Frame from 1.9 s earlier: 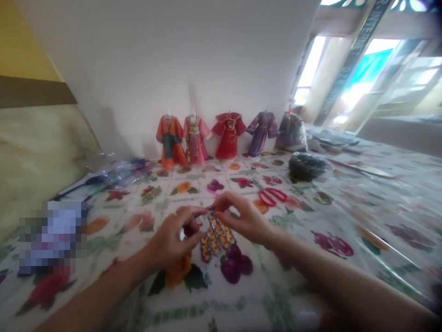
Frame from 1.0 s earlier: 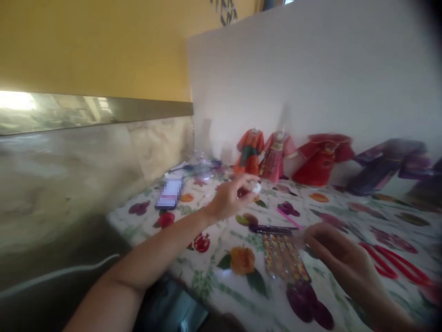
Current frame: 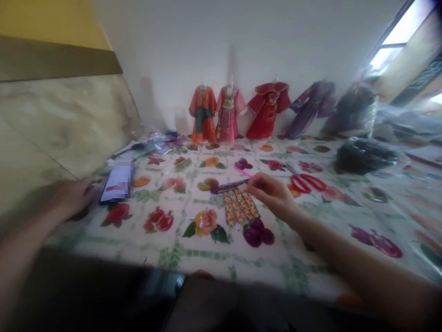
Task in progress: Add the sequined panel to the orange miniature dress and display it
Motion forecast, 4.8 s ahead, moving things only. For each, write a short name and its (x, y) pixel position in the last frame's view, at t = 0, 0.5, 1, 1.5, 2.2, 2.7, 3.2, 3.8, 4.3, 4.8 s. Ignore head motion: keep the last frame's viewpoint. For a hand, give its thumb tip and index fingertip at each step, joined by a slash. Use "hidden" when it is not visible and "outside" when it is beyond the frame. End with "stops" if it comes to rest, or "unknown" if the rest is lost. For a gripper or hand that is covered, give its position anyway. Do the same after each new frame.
right hand: (247, 187)/(251, 191) (248, 190)/(251, 194) (246, 191)/(250, 194) (245, 192)/(249, 195) (233, 181)/(234, 182) (220, 182)/(221, 183) (221, 186)/(222, 188) stops

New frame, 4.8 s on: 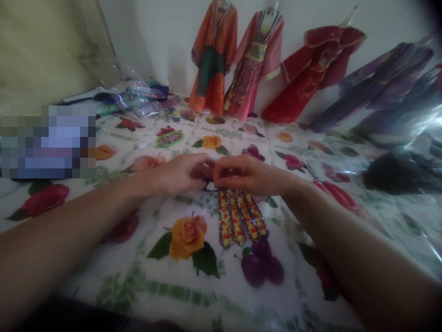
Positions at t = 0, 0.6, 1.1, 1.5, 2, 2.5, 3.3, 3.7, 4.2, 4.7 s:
left hand: (209, 186)/(220, 173) (210, 185)/(218, 173) (208, 184)/(219, 173) (207, 182)/(219, 171) (209, 183)/(217, 170) (206, 181)/(217, 163) (209, 180)/(220, 156) (210, 181)/(223, 157) (214, 176)/(209, 173) (210, 173)/(207, 178)
right hand: (221, 183)/(220, 187) (219, 182)/(218, 186) (217, 181)/(216, 186) (219, 182)/(217, 186) (218, 185)/(216, 184) (218, 185)/(216, 176) (211, 179)/(210, 177) (213, 182)/(215, 180) (216, 172)/(215, 176) (217, 175)/(212, 177)

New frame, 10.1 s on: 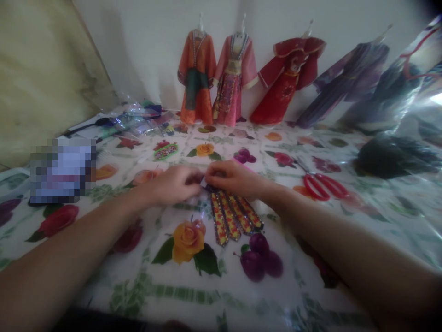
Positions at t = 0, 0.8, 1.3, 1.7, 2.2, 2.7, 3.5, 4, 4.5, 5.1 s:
right hand: (207, 180)/(208, 184) (209, 174)/(208, 172) (209, 188)/(210, 189) stops

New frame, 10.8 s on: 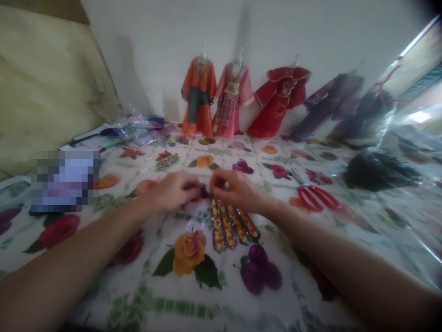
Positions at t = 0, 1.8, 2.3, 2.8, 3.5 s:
sequined panel with yellow strips and purple band: (231, 221) (227, 221) (227, 219) (228, 217) (227, 212)
right hand: (215, 190)/(214, 192) (220, 179)/(222, 180) (392, 125)/(383, 131) unknown

